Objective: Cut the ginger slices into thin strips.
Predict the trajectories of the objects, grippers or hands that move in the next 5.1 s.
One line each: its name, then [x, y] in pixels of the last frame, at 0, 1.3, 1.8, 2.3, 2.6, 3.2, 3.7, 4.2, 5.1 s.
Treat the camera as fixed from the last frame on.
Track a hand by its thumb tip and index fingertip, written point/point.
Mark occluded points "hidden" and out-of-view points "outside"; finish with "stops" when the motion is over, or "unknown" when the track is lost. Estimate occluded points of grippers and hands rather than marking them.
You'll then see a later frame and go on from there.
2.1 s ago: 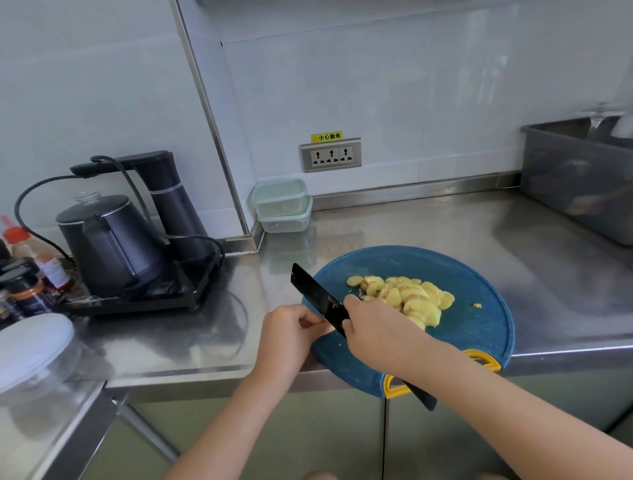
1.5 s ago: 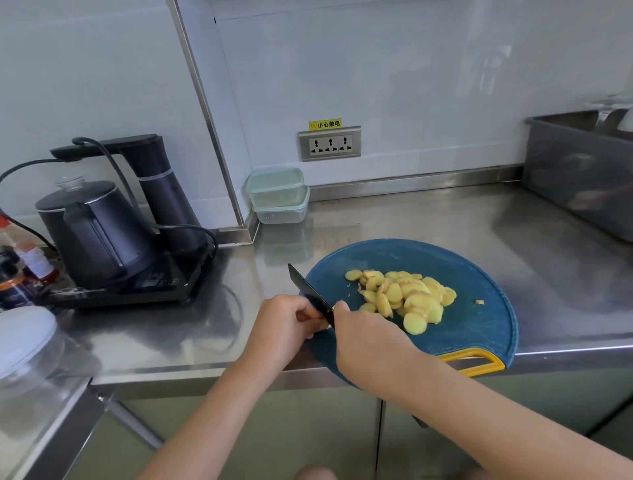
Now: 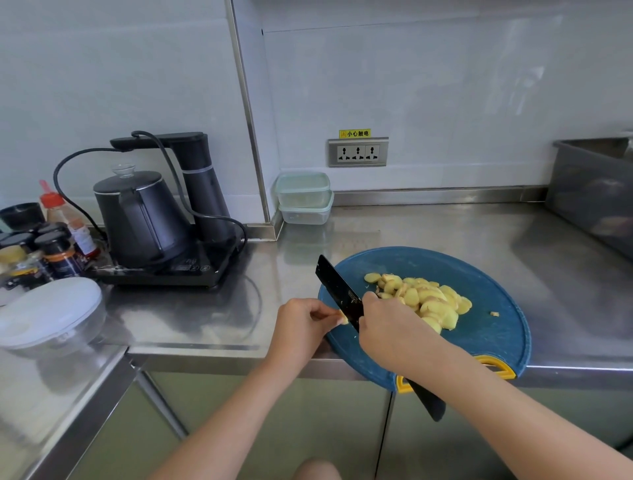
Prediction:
black kitchen knife: [354, 308] [352, 314] [359, 317] [385, 292] [381, 283] [392, 301] [432, 304] [472, 289] [435, 260]
small ginger piece: [342, 320] [340, 319] [341, 320] [352, 309] stops
left hand: [343, 316]/[345, 317] [343, 319]/[344, 321] [344, 315]/[344, 318] [336, 316]/[335, 304] [342, 310]/[339, 297] [402, 325]/[398, 281] [382, 329]/[377, 288] [372, 330]/[341, 259] [407, 314]/[411, 303]
right hand: [363, 316]/[365, 315] [360, 326]/[364, 323] [368, 322]/[370, 320] [393, 292]/[396, 298] [389, 292]/[400, 291] [396, 308]/[403, 284] [435, 306]/[455, 283] [478, 292]/[514, 286] [450, 268]/[470, 269]

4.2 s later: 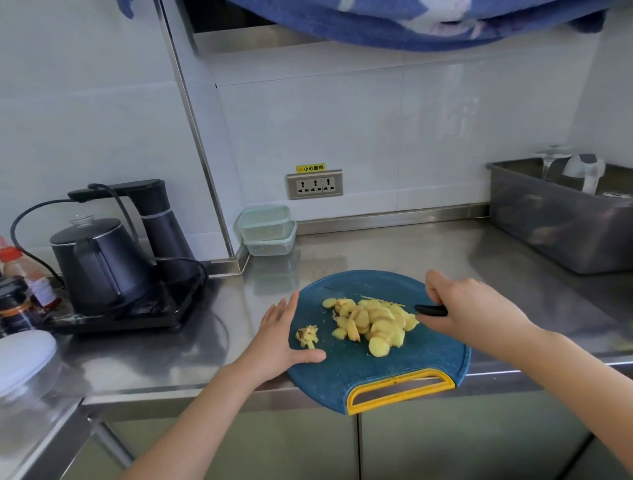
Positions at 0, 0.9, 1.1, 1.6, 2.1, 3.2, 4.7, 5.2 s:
black kitchen knife: [408, 307] [384, 281] [383, 284] [385, 285] [383, 287] [405, 295] [383, 364] [368, 350]
stack of ginger slices: [352, 330] [351, 329] [348, 324] [345, 324] [342, 324] [328, 341] [328, 364] [331, 364]
left hand: [326, 355]/[296, 288] [357, 336]/[361, 325] [353, 325]/[350, 321] [346, 312]/[347, 310] [347, 333]/[352, 311] [333, 335]/[328, 341] [338, 364]/[332, 358] [338, 366]/[330, 366]
right hand: [413, 309]/[440, 301] [399, 287]/[413, 287] [398, 290]/[410, 288] [397, 290]/[406, 288] [396, 293]/[404, 291] [413, 297]/[424, 310] [401, 367]/[412, 374] [388, 353]/[393, 353]

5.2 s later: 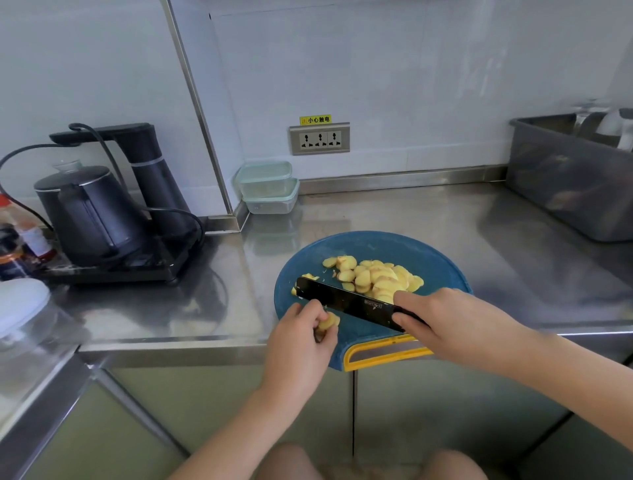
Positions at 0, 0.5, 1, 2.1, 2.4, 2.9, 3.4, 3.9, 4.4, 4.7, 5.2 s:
black kitchen knife: [368, 309] [367, 312] [370, 314] [363, 307] [358, 305] [358, 308] [353, 313] [349, 305] [351, 303] [351, 306] [347, 310]
right hand: [389, 312]/[395, 313] [390, 316]/[397, 315] [391, 318]/[402, 320] [380, 309]/[393, 315] [377, 305]/[387, 308] [375, 310]/[388, 313] [371, 313]/[381, 317] [362, 306]/[376, 320] [370, 301]/[381, 311] [370, 306]/[384, 313] [365, 309]/[378, 315]

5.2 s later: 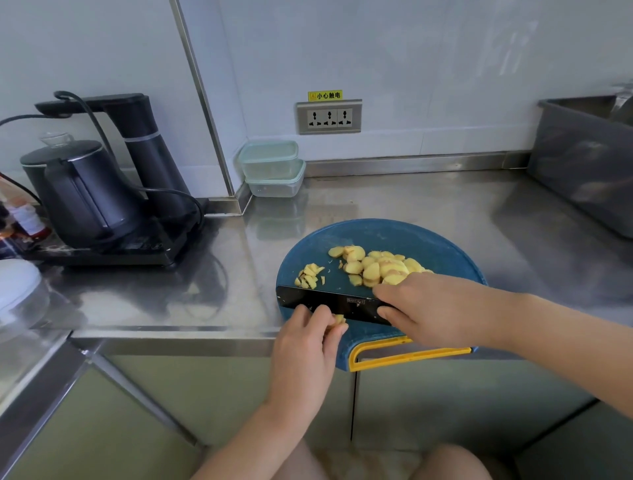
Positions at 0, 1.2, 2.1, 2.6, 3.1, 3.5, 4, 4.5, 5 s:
black kitchen knife: [354, 307] [353, 305] [345, 312] [348, 301] [349, 306] [349, 311] [341, 312] [346, 296] [343, 304]
right hand: [374, 306]/[387, 313] [372, 306]/[385, 314] [363, 311]/[377, 319] [367, 300]/[381, 318] [370, 306]/[386, 318] [370, 312]/[389, 320] [358, 315]/[374, 320] [359, 296]/[374, 311] [359, 303]/[380, 317]

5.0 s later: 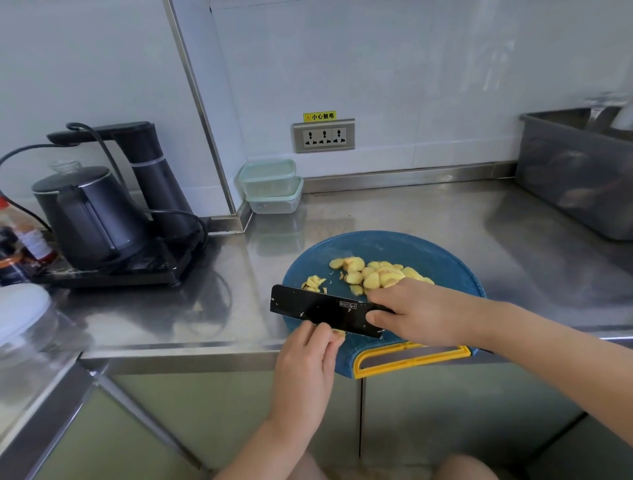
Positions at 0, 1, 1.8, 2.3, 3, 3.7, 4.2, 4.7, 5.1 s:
black kitchen knife: [346, 314] [339, 317] [346, 314] [344, 317] [344, 319] [343, 319] [329, 317] [346, 310] [344, 264]
stack of ginger slices: [339, 334] [338, 334] [336, 333] [336, 336] [336, 336] [335, 336] [332, 336] [335, 332] [350, 316]
left hand: [339, 335]/[332, 346] [337, 334]/[331, 348] [337, 335]/[331, 344] [335, 339]/[331, 347] [336, 340]/[329, 348] [337, 341]/[328, 350] [332, 339]/[323, 349] [334, 337]/[332, 338] [327, 313]/[311, 316]
right hand: [362, 312]/[382, 325] [357, 315]/[375, 327] [362, 310]/[384, 325] [363, 313]/[380, 325] [360, 316]/[377, 326] [361, 318]/[380, 331] [343, 318]/[363, 331] [356, 307]/[372, 323] [353, 262]/[370, 277]

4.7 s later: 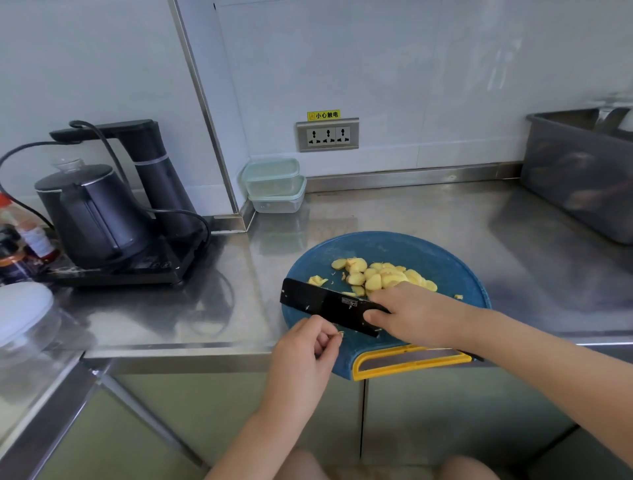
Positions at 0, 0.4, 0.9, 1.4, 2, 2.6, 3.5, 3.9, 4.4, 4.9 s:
black kitchen knife: [350, 312] [349, 265] [364, 272] [383, 265] [432, 245] [434, 255] [435, 270] [429, 265] [418, 256] [415, 256]
small ginger piece: [316, 281] [316, 281] [316, 281] hidden hidden [323, 283] [342, 291] [342, 291] [342, 291] hidden
stack of ginger slices: [339, 334] [354, 318] [354, 318] [354, 318] [356, 318] [319, 286] [331, 298] [331, 298] [331, 298] hidden
few round ginger slices: hidden [397, 312] [397, 312] [397, 312] [397, 312] [397, 312] [399, 313] [395, 314] [355, 273] [375, 277]
left hand: [338, 339]/[336, 340] [331, 315]/[314, 318] [344, 283]/[342, 243] [366, 311]/[345, 277] [381, 325]/[340, 263] [337, 275]/[299, 251] [407, 321]/[412, 297] [408, 312]/[406, 285] [354, 266]/[352, 261] [373, 273]/[371, 272]
right hand: [360, 309]/[376, 325] [358, 263]/[374, 279] [367, 278]/[387, 260] [397, 257]/[403, 245] [442, 251]/[475, 240] [457, 269]/[488, 278] [455, 275]/[469, 280] [455, 275]/[468, 282] [441, 268]/[454, 278] [440, 266]/[450, 278]

